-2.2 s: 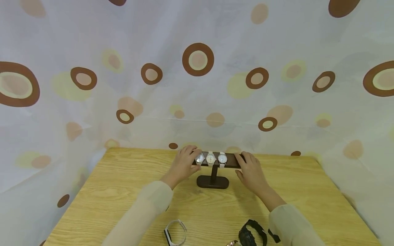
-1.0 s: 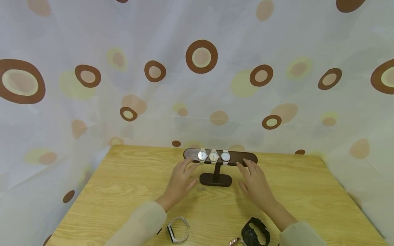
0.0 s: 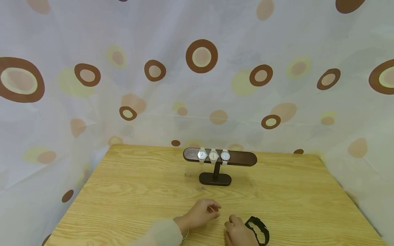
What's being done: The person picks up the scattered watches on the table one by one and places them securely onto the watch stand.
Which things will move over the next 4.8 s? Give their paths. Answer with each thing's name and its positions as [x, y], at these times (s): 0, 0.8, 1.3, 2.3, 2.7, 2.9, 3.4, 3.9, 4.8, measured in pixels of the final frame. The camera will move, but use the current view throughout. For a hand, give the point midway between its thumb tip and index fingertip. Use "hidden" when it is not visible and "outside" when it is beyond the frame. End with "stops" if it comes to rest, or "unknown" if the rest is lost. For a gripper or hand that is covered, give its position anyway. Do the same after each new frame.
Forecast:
rose gold watch with white dial: hidden hidden [218, 229] [219, 207] [221, 202] [222, 199] [229, 195] [234, 195] [244, 194]
left hand: [224, 207] [225, 219] [223, 219] [221, 201] [223, 197] [224, 194] [214, 188] [200, 177] [194, 157]
right hand: [229, 227] [225, 227] [222, 214] [221, 203] [224, 199] [224, 197] [229, 192] [235, 192] [244, 190]

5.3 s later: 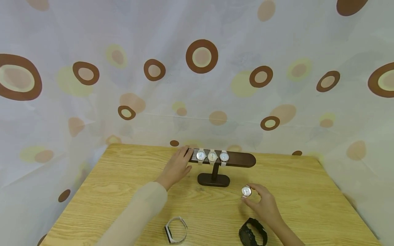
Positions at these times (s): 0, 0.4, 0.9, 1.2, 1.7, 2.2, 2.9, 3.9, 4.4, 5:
rose gold watch with white dial: [246, 191] [250, 184] [255, 171] [258, 167] [255, 162] [254, 160] [247, 160] [243, 160] [239, 159] [237, 159]
right hand: [247, 189] [251, 182] [256, 169] [258, 164] [256, 159] [254, 159] [248, 158] [244, 158] [240, 158] [238, 158]

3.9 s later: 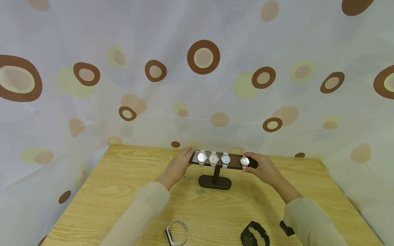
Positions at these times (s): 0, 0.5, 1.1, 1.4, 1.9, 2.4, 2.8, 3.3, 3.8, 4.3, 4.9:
left hand: [198, 155] [198, 155] [198, 155] [198, 155] [198, 155] [198, 156] [198, 156] [198, 156] [192, 157] [187, 169] [188, 188]
right hand: [246, 160] [242, 160] [240, 160] [239, 160] [239, 160] [238, 160] [240, 158] [252, 164] [237, 180] [213, 197] [189, 216]

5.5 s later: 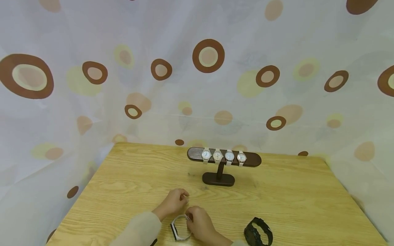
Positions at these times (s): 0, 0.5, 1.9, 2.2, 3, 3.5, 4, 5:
fitness band with pale strap: [180, 228] [193, 214] [208, 202] [209, 201] [209, 198] [209, 197] [202, 193] [186, 179]
left hand: [193, 195] [196, 198] [212, 188] [214, 187] [216, 195] [216, 195] [209, 191] [194, 177]
right hand: [192, 215] [203, 204] [214, 194] [214, 193] [215, 190] [215, 189] [219, 191] [249, 163]

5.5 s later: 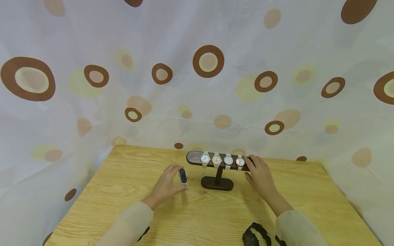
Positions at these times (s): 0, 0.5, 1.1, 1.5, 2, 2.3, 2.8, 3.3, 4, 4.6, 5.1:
fitness band with pale strap: [183, 176] [184, 165] [189, 158] [191, 158] [194, 158] stops
left hand: [191, 175] [193, 164] [196, 157] [198, 157] [202, 157] [204, 157] [205, 157] [203, 156] [199, 158] [199, 158] [192, 161]
right hand: [247, 163] [248, 163] [248, 164] [248, 165] [248, 165] [247, 165] [248, 165] [249, 165] [247, 165] [247, 165] [256, 170]

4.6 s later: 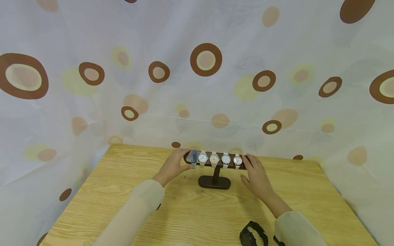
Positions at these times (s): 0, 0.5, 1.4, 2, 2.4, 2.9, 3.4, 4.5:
black sports watch: [252, 235] [252, 235] [249, 236] [244, 236] [239, 230] [228, 221] [225, 215] [224, 208]
left hand: [196, 157] [189, 160] [202, 185] [220, 205] [230, 211] [235, 218] [232, 212] [229, 205]
right hand: [245, 164] [253, 170] [246, 219] [242, 221] [241, 213] [237, 207] [234, 202] [230, 205]

